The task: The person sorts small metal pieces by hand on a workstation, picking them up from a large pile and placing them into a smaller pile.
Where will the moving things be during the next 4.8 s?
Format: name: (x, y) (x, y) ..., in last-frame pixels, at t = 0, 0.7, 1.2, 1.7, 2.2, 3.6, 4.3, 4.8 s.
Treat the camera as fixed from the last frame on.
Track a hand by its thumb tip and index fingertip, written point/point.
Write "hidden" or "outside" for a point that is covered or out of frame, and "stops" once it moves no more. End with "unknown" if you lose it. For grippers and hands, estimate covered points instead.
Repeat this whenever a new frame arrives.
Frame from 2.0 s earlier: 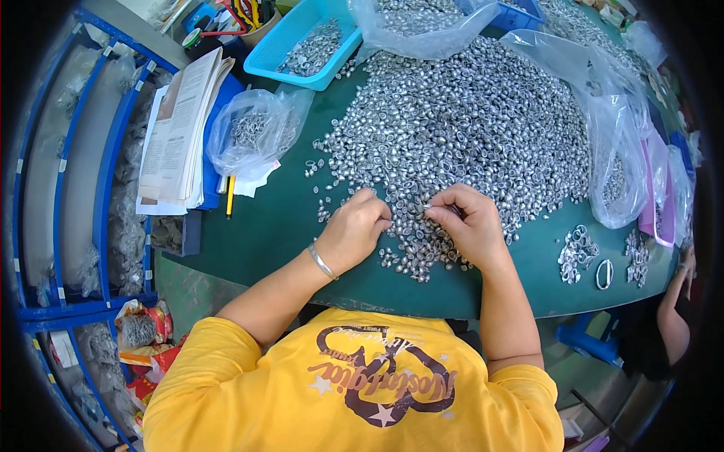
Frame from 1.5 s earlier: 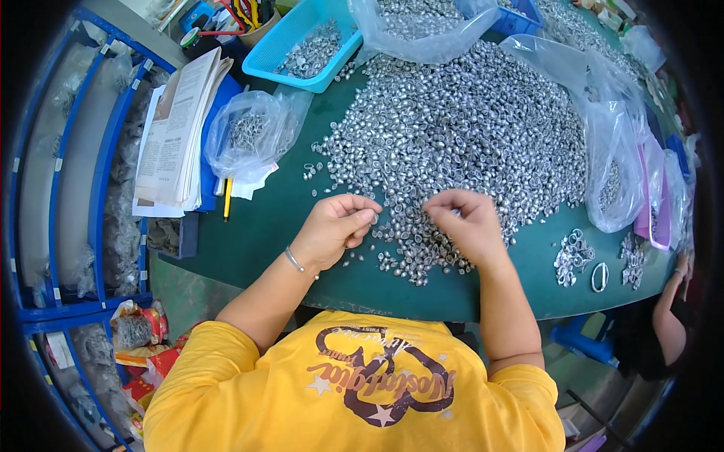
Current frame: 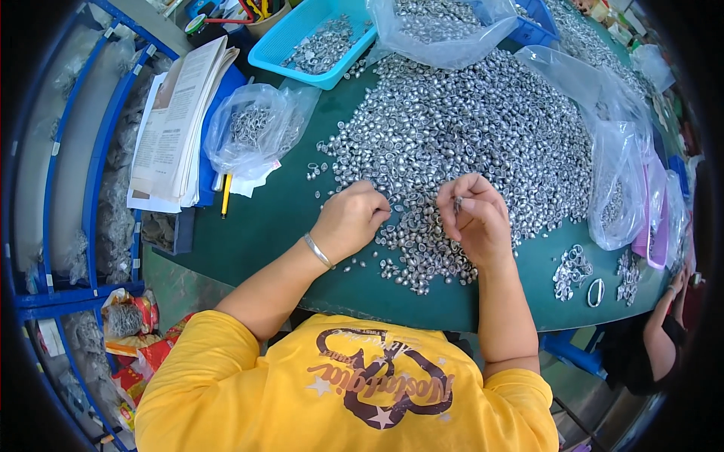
bunch of small silver metal rings: hidden hidden hidden (357, 197) hidden (386, 168) (394, 186) hidden
left hand: (385, 215)/(385, 208) (387, 203)/(387, 197) (381, 208)/(378, 202) (364, 197)/(371, 193) (393, 203)/(393, 201) (399, 175)/(401, 171) (397, 177)/(404, 176) (410, 180)/(413, 172)
right hand: (462, 195)/(462, 193) (476, 182)/(473, 193) (421, 202)/(421, 201) (474, 184)/(470, 183) (471, 167)/(469, 176) (471, 166)/(470, 175) (428, 184)/(429, 183) (450, 186)/(450, 184)

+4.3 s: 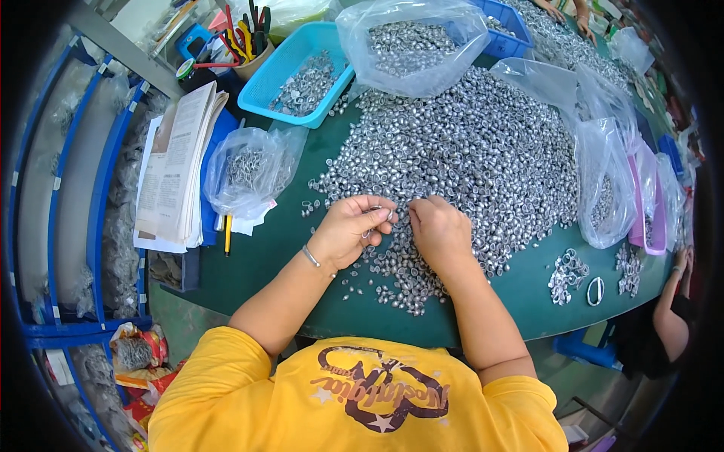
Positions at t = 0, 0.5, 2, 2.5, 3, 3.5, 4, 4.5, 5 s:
bunch of small silver metal rings: (382, 217) hidden (401, 242) (322, 202) (244, 163) hidden hidden hidden hidden
left hand: (385, 208)/(392, 206) (398, 209)/(400, 201) (394, 219)/(416, 218) (273, 155)/(289, 162) (250, 150)/(246, 140) (314, 211)/(311, 189) (355, 255)/(341, 218) (357, 243)/(341, 210) (359, 238)/(346, 206)
right hand: (415, 210)/(417, 209) (436, 210)/(436, 209) (414, 232)/(414, 225) (426, 226)/(419, 220) (434, 214)/(426, 212) (424, 206)/(418, 204) (366, 272)/(361, 229) unknown

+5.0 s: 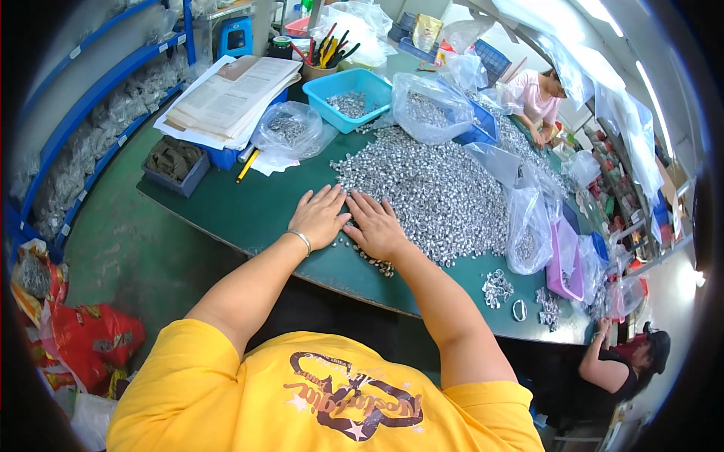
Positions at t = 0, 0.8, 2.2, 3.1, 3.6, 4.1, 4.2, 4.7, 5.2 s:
handful of small silver metal pieces: hidden hidden hidden hidden hidden hidden hidden (363, 270) (348, 253)
left hand: (345, 216)/(342, 192) (326, 189)/(325, 189) (343, 277)/(348, 264) (339, 277)/(347, 264) (340, 275)/(348, 260) (362, 281)/(362, 260) (362, 281)/(363, 257) (361, 275)/(362, 259) (341, 246)/(347, 243)
right hand: (347, 228)/(350, 197) (459, 199)/(462, 196) (381, 249)/(384, 245) (382, 280)/(385, 267) (385, 270)/(387, 261) (378, 261)/(379, 254) (376, 262)/(379, 256) (370, 274)/(386, 265) (367, 278)/(365, 266)

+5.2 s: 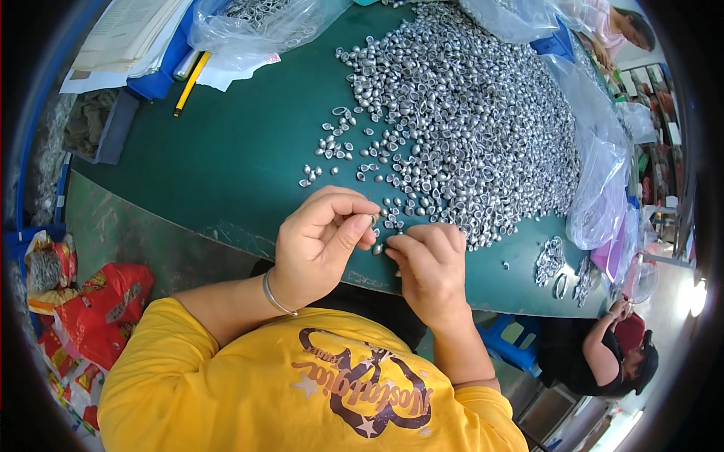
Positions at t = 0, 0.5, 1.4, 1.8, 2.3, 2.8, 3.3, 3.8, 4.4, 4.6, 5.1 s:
handful of small silver metal pieces: (374, 232) (374, 308) (374, 311) (374, 311) (380, 309) (376, 307) stops
few small silver metal shells: hidden hidden hidden hidden hidden hidden hidden (462, 195) (477, 203) (472, 205) (460, 210)
left hand: (362, 219)/(372, 210) (406, 292)/(405, 309) (396, 300)/(407, 317) (398, 300)/(405, 319) (398, 282)/(411, 318) (399, 272)/(421, 316) (399, 274)/(419, 318) unknown
right hand: (400, 251)/(399, 240) (415, 215)/(416, 207) (447, 225)/(444, 219) (440, 240)/(442, 234) (447, 236)/(446, 225) (442, 206)/(443, 197) (453, 196)/(454, 194) (466, 200)/(466, 196) (468, 200)/(467, 190) (425, 194)/(425, 178) (429, 212)/(425, 200)

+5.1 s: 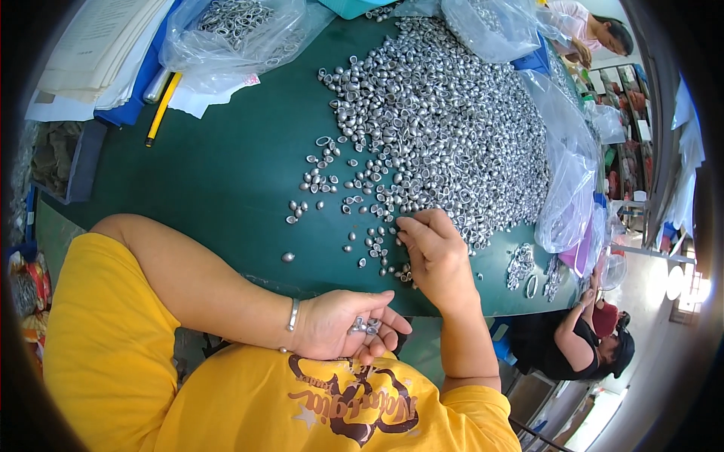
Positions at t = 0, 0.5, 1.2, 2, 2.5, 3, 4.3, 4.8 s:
right hand: (410, 235)/(407, 225) (444, 226)/(434, 221) (367, 289)/(350, 272) (389, 300)/(380, 294) (388, 183)/(384, 172) (390, 284)/(383, 282) (399, 170)/(398, 158) (450, 168)/(442, 150)

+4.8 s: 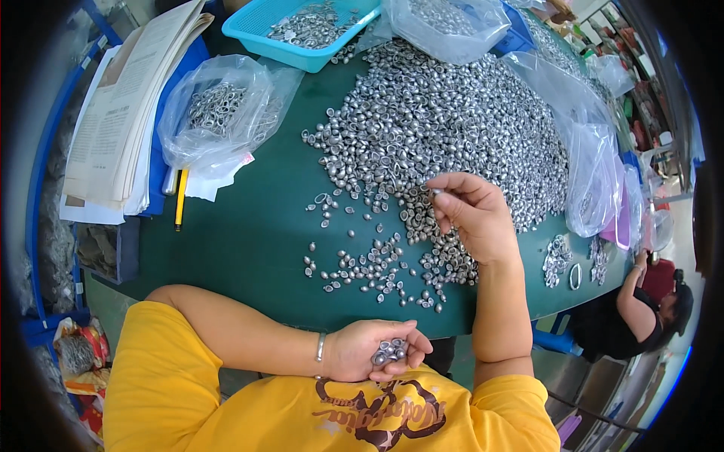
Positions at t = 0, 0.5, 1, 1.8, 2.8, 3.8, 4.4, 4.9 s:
small silver metal piece: hidden hidden hidden (435, 213) (405, 248) (475, 308) (466, 302) hidden
left hand: (409, 322)/(426, 352) (404, 321)/(421, 351) (408, 321)/(425, 348) (411, 320)/(427, 349) (412, 321)/(429, 352) (407, 336)/(421, 350) (412, 350)/(421, 365) unknown
right hand: (445, 190)/(434, 174) (452, 188)/(443, 181) (411, 225)/(414, 215) (438, 218)/(430, 210) (411, 251)/(411, 243) (478, 311)/(475, 301) (469, 306)/(475, 293) (440, 290)/(438, 287)

